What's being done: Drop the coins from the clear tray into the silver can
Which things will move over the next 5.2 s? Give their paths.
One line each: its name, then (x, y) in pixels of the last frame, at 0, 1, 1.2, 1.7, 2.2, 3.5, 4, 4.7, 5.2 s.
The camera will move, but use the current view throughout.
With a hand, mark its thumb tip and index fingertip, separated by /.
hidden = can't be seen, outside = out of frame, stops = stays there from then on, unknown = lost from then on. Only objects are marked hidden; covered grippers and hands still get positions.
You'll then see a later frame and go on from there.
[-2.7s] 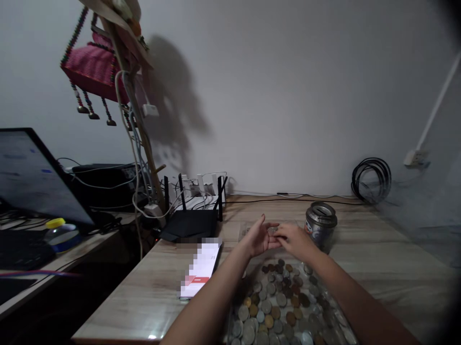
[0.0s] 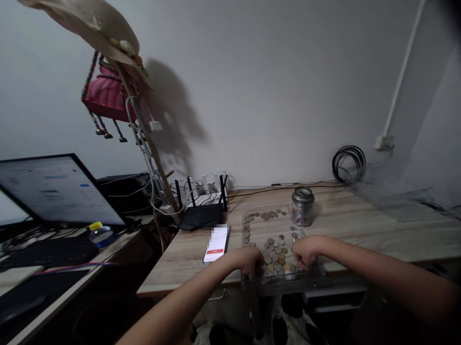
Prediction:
handful of coins: hidden (264, 221) (263, 219) (261, 219) hidden (261, 218) (262, 217) (263, 211) (265, 219)
left hand: (253, 279)/(258, 277) (270, 210)/(271, 215) (269, 207)/(269, 213) (263, 210)/(264, 212) unknown
right hand: (311, 269)/(309, 270) (267, 210)/(265, 212) (268, 205)/(268, 206) (304, 189)/(304, 190) (278, 201)/(275, 200) (301, 192)/(301, 191) (308, 194)/(308, 193) (280, 191)/(280, 193) (289, 190)/(286, 188)

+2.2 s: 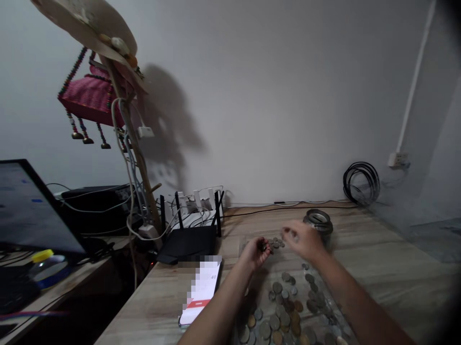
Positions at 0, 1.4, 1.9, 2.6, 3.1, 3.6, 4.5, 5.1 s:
handful of coins: hidden (265, 250) (265, 249) (268, 243) (270, 253) (268, 251) (272, 256) (269, 252)
right hand: (289, 231)/(285, 228) (315, 217)/(315, 215) (325, 221)/(325, 218) (290, 216)/(289, 217) (302, 215)/(298, 212) (313, 210)/(311, 208) (321, 214)/(319, 213) (277, 242)/(271, 245)

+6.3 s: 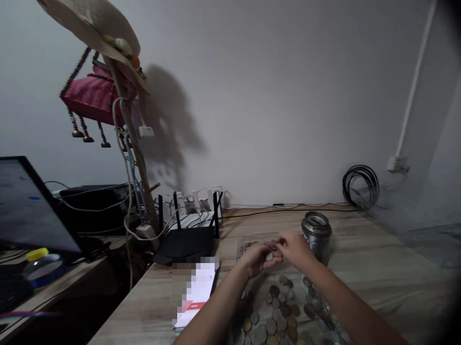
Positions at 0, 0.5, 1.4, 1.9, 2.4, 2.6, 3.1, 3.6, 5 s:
left hand: (273, 248)/(277, 246) (270, 243)/(274, 245) (261, 232)/(273, 237) (276, 266)/(278, 267) outside/(282, 336) outside/(280, 338) outside outside unknown
right hand: (279, 241)/(279, 244) (315, 216)/(317, 219) (316, 216)/(315, 216) (290, 235)/(286, 234) outside/(279, 324) outside/(286, 340) outside outside (291, 279)/(285, 278)

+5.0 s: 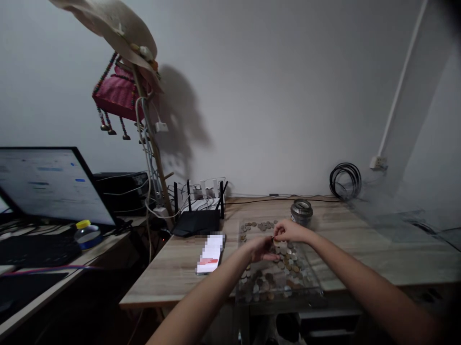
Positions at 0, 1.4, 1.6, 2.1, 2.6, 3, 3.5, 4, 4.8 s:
right hand: (279, 243)/(275, 242) (268, 220)/(266, 221) (282, 207)/(281, 207) (298, 199)/(297, 197) (278, 212)/(274, 211) (302, 201)/(301, 199) (263, 225)/(267, 229) (303, 202)/(303, 202) (271, 220)/(268, 220)

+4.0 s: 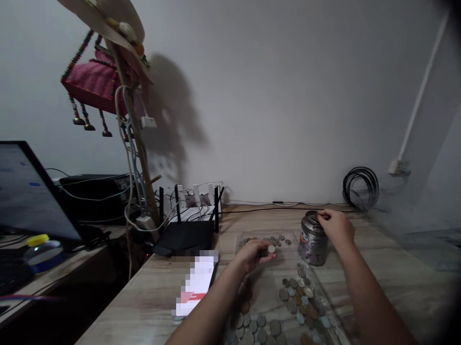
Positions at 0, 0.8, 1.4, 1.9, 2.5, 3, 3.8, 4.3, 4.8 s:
handful of coins: (270, 250) (266, 253) (261, 252) (260, 252) (260, 255) (260, 254) hidden hidden hidden
left hand: (269, 247)/(273, 245) (269, 248)/(274, 244) (263, 236)/(269, 241) (260, 232)/(271, 239) (263, 234)/(274, 241) (262, 234)/(273, 241) (260, 231)/(272, 238) (262, 240)/(264, 239) (290, 320)/(283, 299)
right hand: (318, 215)/(318, 215) (278, 239)/(273, 239) (319, 214)/(318, 213) (269, 250)/(270, 252) (319, 217)/(316, 216) (319, 215)/(317, 214) (302, 219)/(298, 218) (317, 209)/(313, 204) (290, 303)/(289, 286)

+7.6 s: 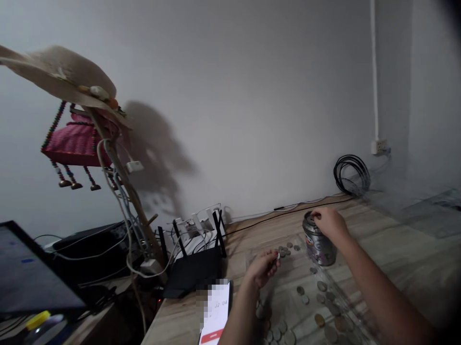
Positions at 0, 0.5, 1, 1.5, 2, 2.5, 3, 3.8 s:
right hand: (316, 216)/(311, 214) (277, 255)/(275, 255) (318, 214)/(318, 216) (292, 231)/(289, 231) (282, 260)/(280, 258) (293, 230)/(288, 230) (314, 212)/(311, 209) (305, 219)/(303, 218)

